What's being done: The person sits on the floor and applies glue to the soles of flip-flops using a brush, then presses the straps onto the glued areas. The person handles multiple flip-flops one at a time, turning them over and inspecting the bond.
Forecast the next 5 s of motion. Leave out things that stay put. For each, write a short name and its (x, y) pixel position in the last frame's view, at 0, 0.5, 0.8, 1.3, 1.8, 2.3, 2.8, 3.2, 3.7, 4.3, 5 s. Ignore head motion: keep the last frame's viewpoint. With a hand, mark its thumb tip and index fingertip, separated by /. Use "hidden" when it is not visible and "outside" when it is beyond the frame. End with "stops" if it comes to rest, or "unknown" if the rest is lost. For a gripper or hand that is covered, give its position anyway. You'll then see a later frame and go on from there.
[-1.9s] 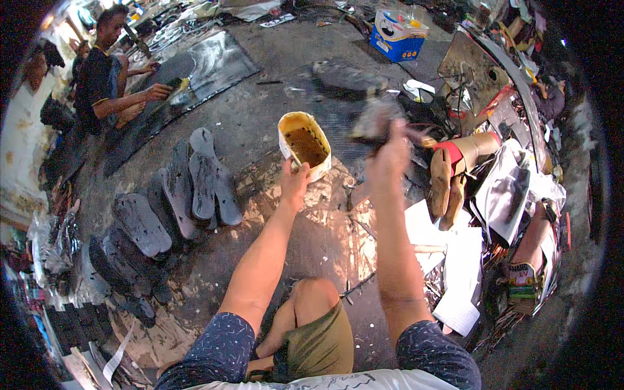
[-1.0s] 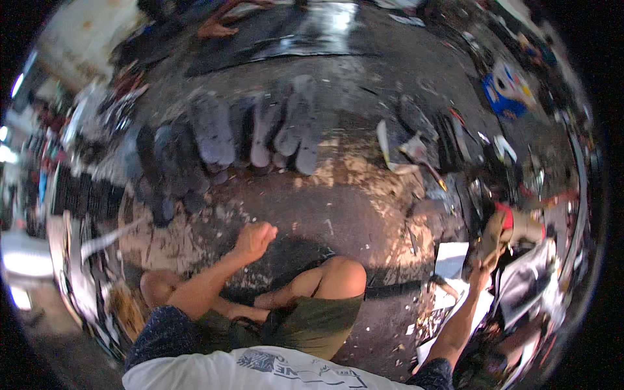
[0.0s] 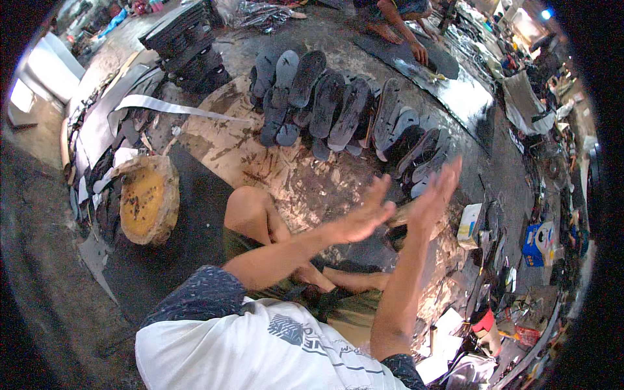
left hand: (388, 193)/(378, 168) (412, 177)/(403, 135) (299, 107)/(312, 68) (344, 140)/(357, 127) (337, 132)/(349, 129) (317, 105)/(325, 108) (312, 104)/(321, 104) (323, 129)/(333, 118) (339, 139)/(348, 136) (363, 115)/(366, 115) (320, 128)/(349, 132)
right hand: (442, 177)/(446, 161) (416, 133)/(432, 110) (290, 244)/(326, 135) (297, 129)/(365, 73) (294, 132)/(353, 74) (280, 158)/(350, 93) (247, 209)/(298, 116) (279, 146)/(344, 73) (300, 137)/(358, 74) (245, 204)/(280, 122) (303, 168)/(322, 128)

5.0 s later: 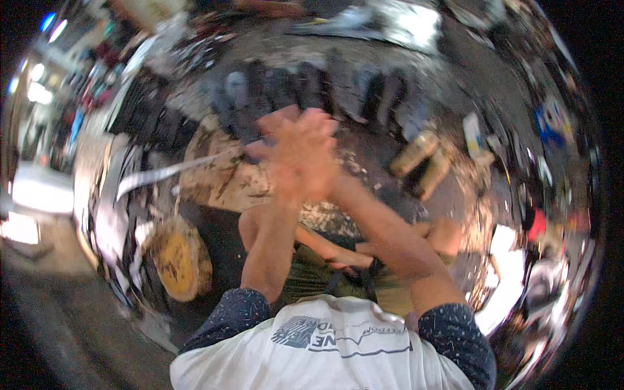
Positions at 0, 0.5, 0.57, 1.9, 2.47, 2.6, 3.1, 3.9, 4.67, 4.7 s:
wooden shoe last: (413, 154) (413, 154) (413, 154) (413, 154) (413, 154) (413, 154) (384, 174) (327, 202) (327, 199) (327, 193)
orange flip-flop with black sole: hidden (223, 110) (224, 109) (366, 246) (367, 195) (341, 182) (302, 161) (284, 145) (306, 184) (307, 180)
left hand: (280, 127)/(307, 116) (227, 120)/(220, 125) (230, 119)/(221, 123) (344, 231)/(349, 222) (359, 221)/(345, 182) (346, 218)/(337, 185) (294, 168)/(294, 165) (276, 142)/(264, 101) (300, 168)/(283, 128) (305, 167)/(283, 133)
right hand: (280, 169)/(278, 127) (407, 192)/(418, 172) (413, 193)/(424, 175) (363, 229)/(360, 217) (372, 182)/(371, 181) (392, 158)/(392, 159) (389, 207)/(394, 191) (350, 252)/(363, 219) (338, 246)/(362, 217) (337, 240)/(360, 211)

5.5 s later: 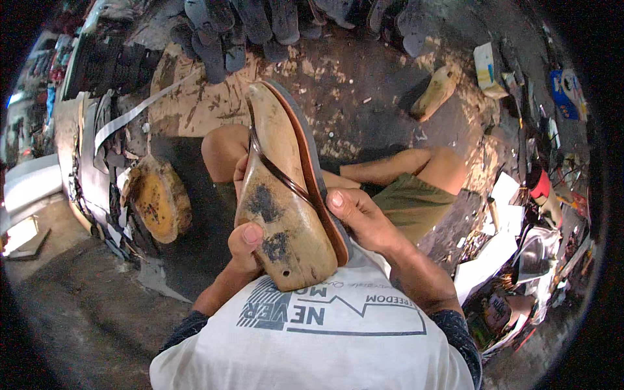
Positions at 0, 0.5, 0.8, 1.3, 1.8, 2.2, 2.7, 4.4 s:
wooden shoe last: (278, 200) (177, 213) (213, 156) (332, 151) (330, 133) hidden hidden (306, 108)
orange flip-flop with black sole: (312, 174) (196, 196) (227, 115) (278, 90) (277, 83) (245, 57) (264, 55) (169, 123)
left hand: (266, 225)/(261, 155) (188, 234)/(206, 143) (172, 199)/(198, 72) (264, 143)/(262, 104) (285, 139)/(255, 103) (276, 122)/(236, 93) (282, 100)/(258, 81) (241, 143)/(237, 128)
right hand: (333, 190)/(314, 211) (367, 207)/(347, 229) (309, 172)/(259, 167) (305, 179)/(314, 128) (315, 144)/(317, 121) (308, 128)/(314, 117) (317, 145)/(308, 115) (297, 63)/(298, 55)

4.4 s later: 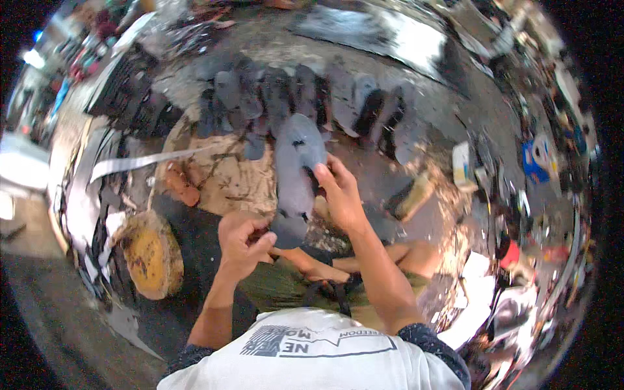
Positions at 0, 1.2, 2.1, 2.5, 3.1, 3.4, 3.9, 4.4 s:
wooden shoe last: (322, 208) hidden (307, 199) (291, 216) (295, 193) (297, 206) (309, 182) (318, 163)
orange flip-flop with black sole: (297, 178) (329, 210) (272, 165) (272, 209) (290, 192) (340, 187) (326, 176) (273, 169)
left hand: (264, 227)/(260, 212) (317, 240)/(298, 202) (270, 215)/(264, 192) (233, 151)/(263, 125) (316, 212)/(280, 175) (294, 235)/(330, 162) (333, 229)/(319, 187) (290, 206)/(275, 166)
right hand: (324, 170)/(322, 160) (339, 202)/(346, 192) (321, 252)/(339, 218) (314, 275)/(339, 245) (313, 265)/(335, 220) (374, 254)/(310, 239) (348, 242)/(349, 204) (329, 233)/(363, 186)

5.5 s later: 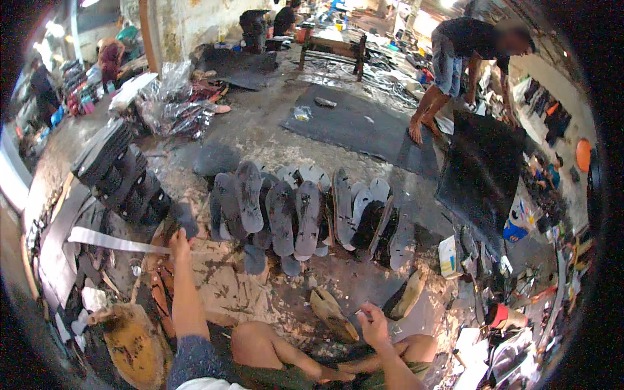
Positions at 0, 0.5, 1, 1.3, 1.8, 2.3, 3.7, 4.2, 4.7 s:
wooden shoe last: (332, 314) (332, 314) (332, 314) (332, 314) (328, 308) (316, 330) (290, 375) (296, 341) hidden
orange flip-flop with black sole: (183, 220) (330, 326) (331, 366) (325, 367) (277, 306) (271, 294) (315, 357) (333, 308) (328, 299)
left hand: (186, 227)/(186, 228) (313, 327)/(309, 304) (338, 360)/(336, 349) (338, 357)/(326, 328) (292, 336)/(280, 321) (298, 349)/(288, 332) outside/(272, 352) (332, 368)/(327, 324) (347, 362)/(329, 327)
right hand: (358, 317)/(364, 306) (343, 311)/(342, 298) (348, 353)/(343, 340) (350, 350)/(350, 332) (337, 330)/(344, 316) (337, 373)/(351, 348) (349, 376)/(319, 376) (374, 382)/(359, 340) (356, 358)/(358, 328)

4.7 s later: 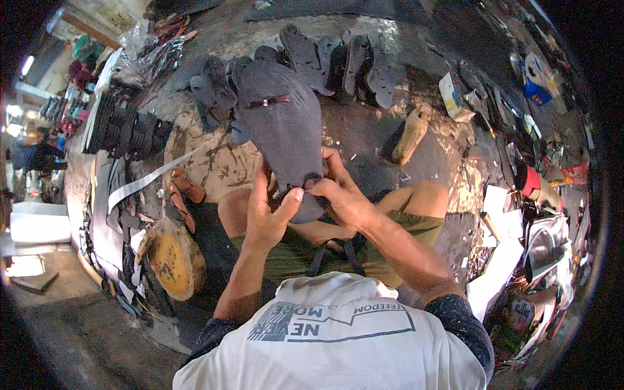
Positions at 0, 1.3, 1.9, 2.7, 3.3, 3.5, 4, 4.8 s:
wooden shoe last: hidden (349, 159) (331, 155) (331, 155) (331, 155) (328, 158) (319, 164) (299, 178)
orange flip-flop with black sole: (283, 132) (185, 201) stops
orange flip-flop with black sole: hidden hidden (270, 160) (317, 214) (275, 163) (298, 170) (303, 173) (242, 137)
left hand: (298, 188)/(274, 153) (198, 149)/(195, 147) (268, 188)/(268, 182) (305, 195)/(300, 180) (286, 189)/(276, 172) (288, 197)/(290, 185) (276, 207)/(283, 189) (250, 169)/(243, 159)
right hand: (309, 184)/(311, 151) (351, 176)/(358, 159) (318, 141)/(317, 138) (315, 190)/(315, 177) (344, 123)/(338, 120) (324, 130)/(314, 130) (320, 128)/(306, 126) (329, 202)/(327, 179)

